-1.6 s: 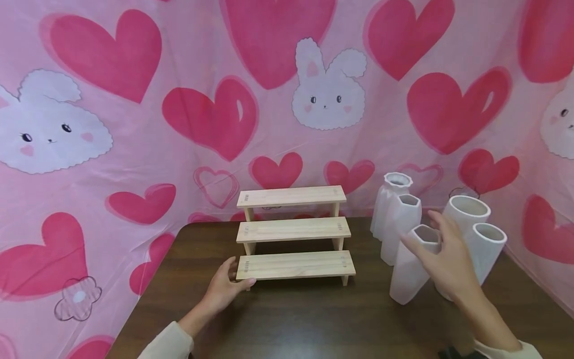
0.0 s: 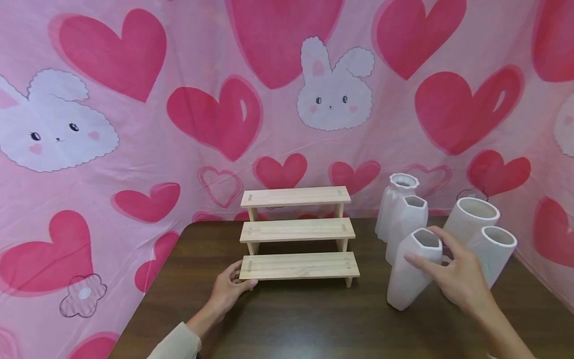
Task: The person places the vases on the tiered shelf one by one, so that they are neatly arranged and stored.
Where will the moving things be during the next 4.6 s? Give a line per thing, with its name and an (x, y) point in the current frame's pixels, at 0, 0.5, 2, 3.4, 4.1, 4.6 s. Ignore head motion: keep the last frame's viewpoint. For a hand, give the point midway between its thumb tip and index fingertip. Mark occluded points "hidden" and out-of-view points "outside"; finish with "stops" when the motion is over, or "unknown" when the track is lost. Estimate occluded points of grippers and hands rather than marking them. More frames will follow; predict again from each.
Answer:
white faceted vase: (413, 269) (401, 266) (309, 238) (262, 235) stops
right hand: (419, 245) (408, 239) (302, 210) (247, 212) (246, 212) (252, 208)

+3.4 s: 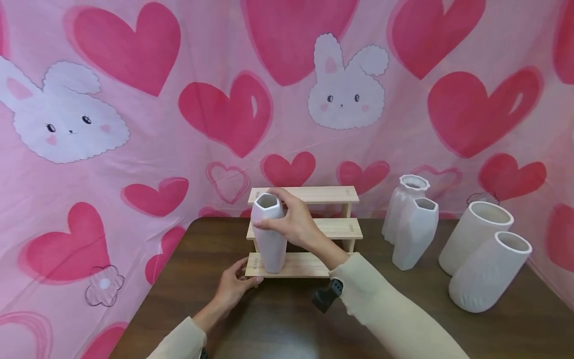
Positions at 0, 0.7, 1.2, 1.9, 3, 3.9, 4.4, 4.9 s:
white tapered textured vase: (489, 272) (489, 272) (489, 272) (489, 272) (489, 272) (494, 272) (485, 273) (461, 263)
right hand: (257, 210) (255, 211) (262, 207) (328, 210) (511, 212) (503, 246) (500, 243) (477, 233)

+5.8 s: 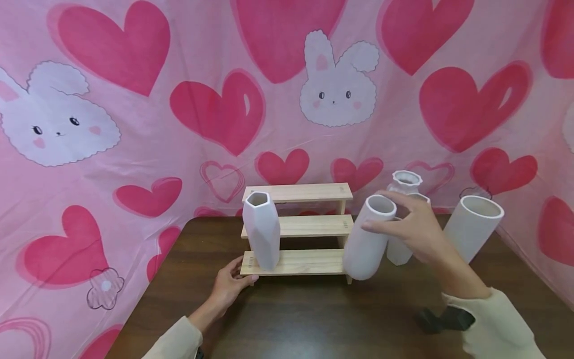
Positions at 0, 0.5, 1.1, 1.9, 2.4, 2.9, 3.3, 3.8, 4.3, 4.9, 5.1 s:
white tapered textured vase: (369, 238) (330, 233) (326, 233) stops
white faceted vase: (401, 246) (401, 246) (401, 246) (401, 246) (401, 246) (401, 246) (409, 229) (407, 226) (405, 227) (393, 206) (389, 195)
right hand: (370, 207) (324, 206) (318, 208) (339, 203) (383, 195) (419, 189) (418, 205) (416, 210) (416, 209) (410, 188) (404, 175)

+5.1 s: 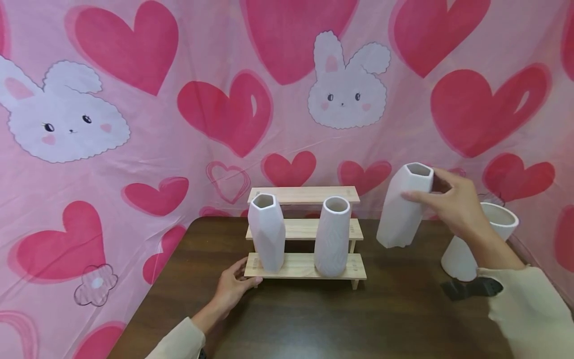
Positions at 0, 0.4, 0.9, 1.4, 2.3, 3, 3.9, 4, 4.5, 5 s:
white faceted vase: (404, 205) (387, 185) (363, 169) (328, 165) (286, 186) stops
right hand: (415, 180) (398, 156) (368, 140) (328, 140) (281, 164) (277, 169) (294, 157) (304, 155) (356, 165) (392, 170)

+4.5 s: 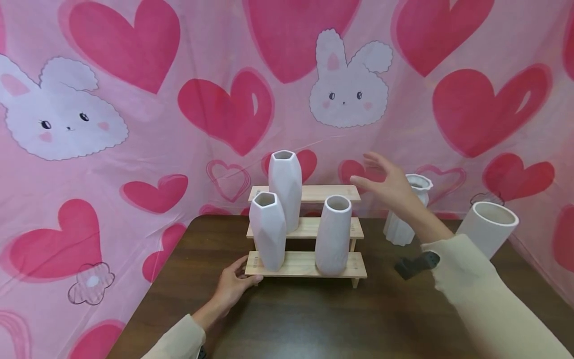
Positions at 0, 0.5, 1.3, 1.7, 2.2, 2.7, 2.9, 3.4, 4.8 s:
white wide cylindrical vase: (486, 230) (486, 230) (486, 230) (474, 241) (475, 237) (470, 237) (464, 234) (443, 221) (364, 187)
right hand: (359, 165) (395, 170) (492, 200) (491, 215) (494, 214) (493, 208) (485, 206) (460, 192) (361, 157)

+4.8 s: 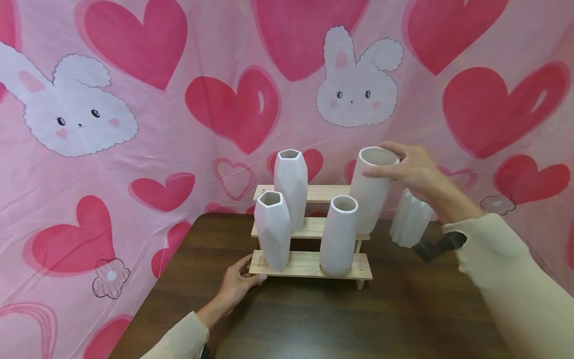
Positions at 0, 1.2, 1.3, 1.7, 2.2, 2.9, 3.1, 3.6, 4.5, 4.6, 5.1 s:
white wide cylindrical vase: (372, 189) (351, 186) stops
white ribbed vase with flared rim: (412, 217) (412, 217) (412, 217) (412, 217) (412, 217) (412, 217) (413, 210) (414, 210) (406, 173) (405, 167) (386, 146)
right hand: (370, 159) (346, 162) (346, 163) (362, 159) (408, 157) (432, 172) (422, 183) (421, 186) unknown

